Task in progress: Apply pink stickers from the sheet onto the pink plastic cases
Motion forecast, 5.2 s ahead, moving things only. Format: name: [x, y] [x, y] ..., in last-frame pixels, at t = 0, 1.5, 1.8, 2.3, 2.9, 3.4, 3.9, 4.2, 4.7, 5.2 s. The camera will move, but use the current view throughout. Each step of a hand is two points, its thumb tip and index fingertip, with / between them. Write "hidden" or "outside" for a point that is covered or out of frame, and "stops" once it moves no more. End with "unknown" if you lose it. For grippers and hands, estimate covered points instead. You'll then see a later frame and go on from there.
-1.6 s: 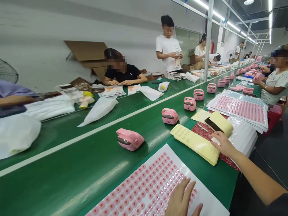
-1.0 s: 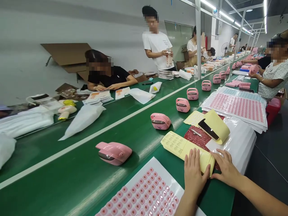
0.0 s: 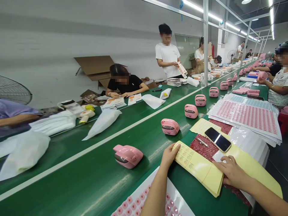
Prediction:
stack of yellow label sheets: [198, 167] [197, 173] [199, 178] [198, 182] [201, 180] [198, 180] stops
left hand: [181, 144]/[181, 144] [182, 173]/[177, 162] [177, 173]/[172, 166] [179, 179]/[178, 169] [181, 157]/[178, 151] [177, 184]/[180, 179] [184, 180]/[186, 181] [182, 180]/[185, 182] [177, 178]/[179, 179] [178, 181]/[180, 182]
right hand: [222, 177]/[211, 163] [197, 151]/[196, 154] [199, 150]/[198, 153] [201, 158]/[200, 160] [221, 211]/[212, 180] [214, 181]/[211, 168] [198, 174]/[200, 164] [197, 164]/[195, 159] [196, 154]/[195, 157] [199, 153]/[197, 155]

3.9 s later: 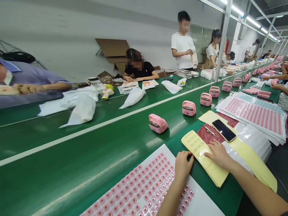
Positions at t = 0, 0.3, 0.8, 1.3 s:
left hand: [192, 155]/[193, 157] [191, 155]/[192, 157] [187, 152]/[188, 153] [187, 154]/[188, 156]
right hand: [204, 153]/[206, 146] [203, 145]/[201, 142] [203, 138]/[202, 140] [205, 138]/[204, 140]

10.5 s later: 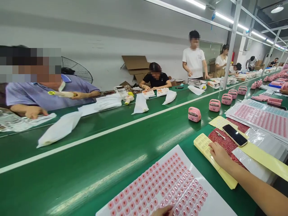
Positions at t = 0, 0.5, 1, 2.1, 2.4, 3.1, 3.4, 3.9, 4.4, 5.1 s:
right hand: [213, 150]/[208, 148] [213, 151]/[210, 149] [204, 160]/[203, 156] [186, 190]/[184, 181] [186, 186]/[185, 181] [187, 186]/[186, 180] [189, 186]/[186, 182] [190, 186]/[187, 181] [188, 186]/[184, 184] [176, 196]/[170, 187]

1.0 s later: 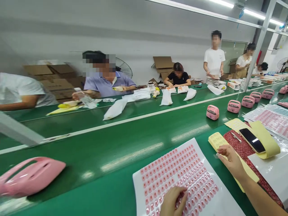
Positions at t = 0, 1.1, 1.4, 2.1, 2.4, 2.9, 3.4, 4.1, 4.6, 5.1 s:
pink plastic case with handle: [31, 177] [31, 177] [31, 177] [31, 177] [31, 177] [31, 177] [41, 176] [83, 165] [177, 195] outside
right hand: [218, 155]/[217, 151] [199, 175]/[198, 169] [200, 173]/[199, 169] [201, 172]/[200, 168] [203, 174]/[200, 170] [202, 175]/[200, 170] [200, 175]/[197, 172] [191, 177]/[187, 169] [183, 175]/[175, 168] [187, 186]/[186, 168]

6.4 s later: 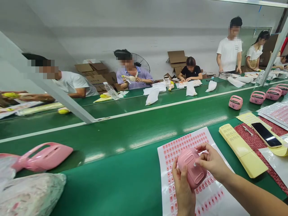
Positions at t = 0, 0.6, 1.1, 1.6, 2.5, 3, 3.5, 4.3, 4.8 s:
pink plastic case with handle: [192, 167] [189, 166] hidden hidden [161, 168] [164, 169] [162, 169] stops
right hand: [195, 163]/[197, 151] [197, 168]/[189, 165] [235, 129]/[237, 127] [222, 136]/[219, 128] [169, 163]/[172, 149] [173, 163]/[172, 146] [172, 168]/[173, 147] [189, 137]/[183, 129] [172, 160]/[168, 155]

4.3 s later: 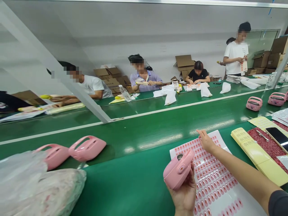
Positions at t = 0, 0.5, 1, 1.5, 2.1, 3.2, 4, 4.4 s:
pink plastic case with handle: [178, 170] [179, 171] [183, 169] [184, 170] [181, 166] [207, 173] stops
left hand: [171, 174]/[180, 161] [170, 174]/[179, 162] [174, 171]/[181, 161] [175, 171]/[183, 161] [169, 174]/[173, 164] [207, 181]/[199, 161] [207, 179]/[199, 162] [206, 180]/[203, 163]
right hand: [201, 139]/[195, 130] [190, 161]/[185, 156] [193, 165]/[191, 169] [190, 168]/[192, 163] [200, 141]/[194, 140] [207, 167]/[196, 155] [214, 170]/[201, 162] [214, 173]/[202, 160]

